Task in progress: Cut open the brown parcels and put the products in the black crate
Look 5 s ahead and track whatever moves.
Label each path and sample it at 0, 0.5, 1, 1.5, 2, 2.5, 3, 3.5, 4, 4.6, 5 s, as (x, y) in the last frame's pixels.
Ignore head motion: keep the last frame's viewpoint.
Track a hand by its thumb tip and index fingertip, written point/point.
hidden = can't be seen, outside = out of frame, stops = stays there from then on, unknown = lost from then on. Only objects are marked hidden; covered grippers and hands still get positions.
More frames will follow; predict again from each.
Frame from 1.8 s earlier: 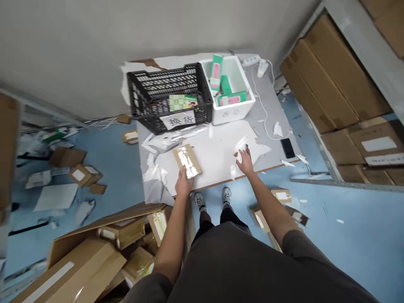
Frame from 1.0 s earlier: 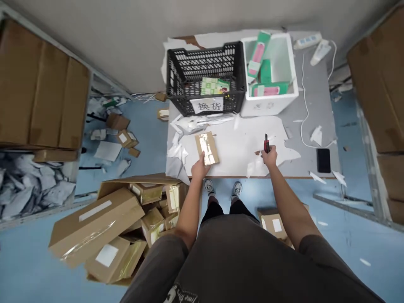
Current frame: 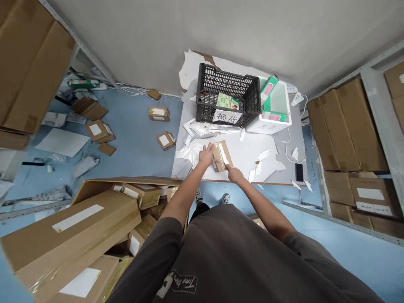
red and black utility knife: (227, 167) (234, 179) (237, 166) (238, 169) (242, 171) (238, 167) (240, 164) (238, 162) (239, 162) (235, 165) (226, 145)
left hand: (220, 162)/(215, 145) (219, 171)/(226, 164) (224, 169)/(227, 159) (224, 171)/(225, 159) (226, 162)/(229, 154) (226, 161)/(227, 156) (226, 161)/(227, 157) (226, 160)/(226, 156) (226, 161)/(227, 156) (218, 162)/(219, 153) (214, 167)/(210, 159)
right hand: (228, 174)/(227, 165) (237, 184)/(234, 177) (239, 167)/(237, 168) (239, 169)/(237, 172) (245, 169)/(242, 174) (240, 169)/(240, 167) (241, 166)/(240, 165) (240, 165)/(239, 163) (240, 164)/(240, 162) (232, 166)/(234, 166) (222, 149)/(225, 148)

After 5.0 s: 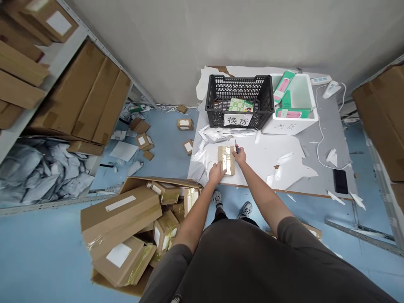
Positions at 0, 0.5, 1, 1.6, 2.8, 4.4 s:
red and black utility knife: (237, 147) (243, 156) (242, 167) (247, 180) (245, 165) (251, 165)
left hand: (224, 169)/(221, 161) (225, 168)/(230, 165) (228, 167)/(232, 158) (230, 168)/(233, 157) (232, 163)/(234, 158) (232, 175)/(224, 162)
right hand: (233, 151)/(236, 150) (240, 155)/(241, 157) (241, 166)/(243, 170) (238, 172)/(244, 177) (245, 167)/(247, 166) (243, 166)/(248, 169)

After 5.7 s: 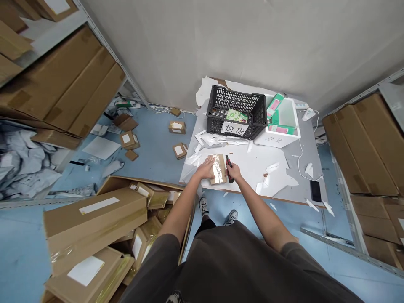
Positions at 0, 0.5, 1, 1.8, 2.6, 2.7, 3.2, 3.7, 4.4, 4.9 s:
small brown cardboard parcel: (218, 168) (223, 167) (223, 167) (223, 166) stops
red and black utility knife: (229, 167) (222, 159) (222, 162) (236, 179) (240, 176) (240, 176) (244, 175) (244, 178) (240, 184) (248, 182)
left hand: (214, 178)/(214, 158) (224, 176)/(215, 157) (224, 175)/(215, 157) (224, 174)/(216, 158) (229, 177)/(234, 169) (231, 178)/(234, 169) (232, 178)/(235, 168) (231, 178)/(235, 170) (231, 179)/(235, 170) (232, 170)/(237, 167)
right hand: (225, 165)/(225, 168) (222, 160)/(224, 161) (221, 169)/(223, 164) (234, 184)/(236, 184) (242, 176)/(240, 178) (242, 175)/(241, 177) (243, 176)/(242, 176) (245, 176)/(243, 179) (241, 181)/(238, 185) (247, 181)/(244, 183)

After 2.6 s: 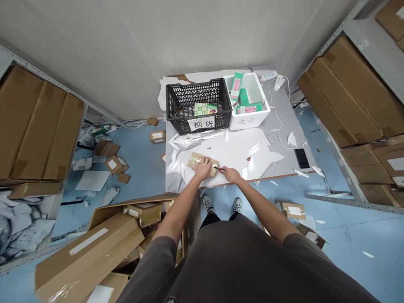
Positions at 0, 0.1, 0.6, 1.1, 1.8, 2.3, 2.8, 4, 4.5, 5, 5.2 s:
red and black utility knife: (221, 170) (221, 170) (224, 167) (225, 171) (223, 177) (230, 174) (227, 169) (222, 176) (208, 150) (214, 159) (221, 160)
left hand: (210, 174)/(213, 165) (212, 174)/(214, 164) (214, 174)/(214, 163) (213, 175)/(215, 165) (213, 175)/(215, 166) (211, 167)/(216, 161) (212, 168)/(214, 162) (202, 167)/(201, 162) (198, 175)/(195, 170) (202, 176)/(203, 169) (204, 176)/(203, 167)
right hand: (222, 170)/(222, 171) (222, 169)/(222, 170) (223, 169)/(223, 169) (225, 169)/(226, 171) (223, 175)/(222, 179) (228, 172)/(227, 175) (227, 171)/(227, 168) (217, 172)/(220, 175) (204, 153)/(208, 153) (207, 161)/(213, 160) (215, 157)/(218, 160)

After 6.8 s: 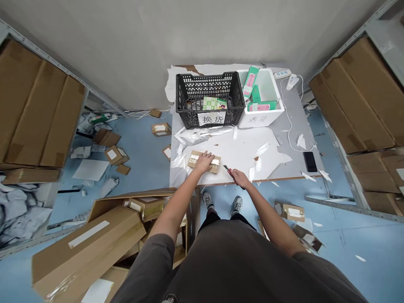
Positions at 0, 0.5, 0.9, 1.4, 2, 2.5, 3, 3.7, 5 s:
red and black utility knife: (233, 175) (225, 168) (228, 166) (254, 167) (269, 161) (267, 165) stops
left hand: (210, 165)/(214, 157) (211, 165)/(214, 159) (211, 165)/(213, 159) (213, 163)/(213, 156) (214, 164)/(210, 158) (203, 173)/(202, 165) (193, 172)/(192, 166) (200, 172)/(202, 172) (203, 182)/(208, 178)
right hand: (230, 170)/(230, 176) (225, 170)/(226, 168) (226, 167)/(226, 165) (259, 159)/(254, 163) (259, 161)/(257, 160) unknown

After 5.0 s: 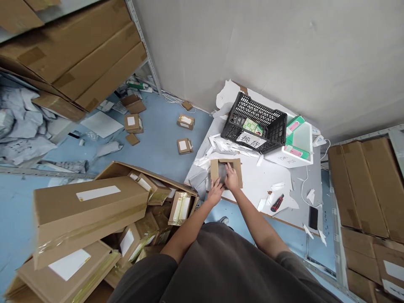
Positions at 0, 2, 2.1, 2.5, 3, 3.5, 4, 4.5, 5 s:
small brown cardboard parcel: (225, 173) hidden hidden (218, 168) stops
white and teal product in clear wrap: (223, 172) (234, 172) (239, 173) (262, 179) (263, 184) (251, 181) (248, 183) stops
right hand: (227, 175)/(225, 164) (231, 177)/(238, 175) (235, 177)/(242, 175) (260, 184)/(262, 178) (265, 186)/(260, 183) (249, 184)/(250, 186) (250, 185)/(251, 184) (254, 185)/(252, 183) (262, 185)/(260, 185)

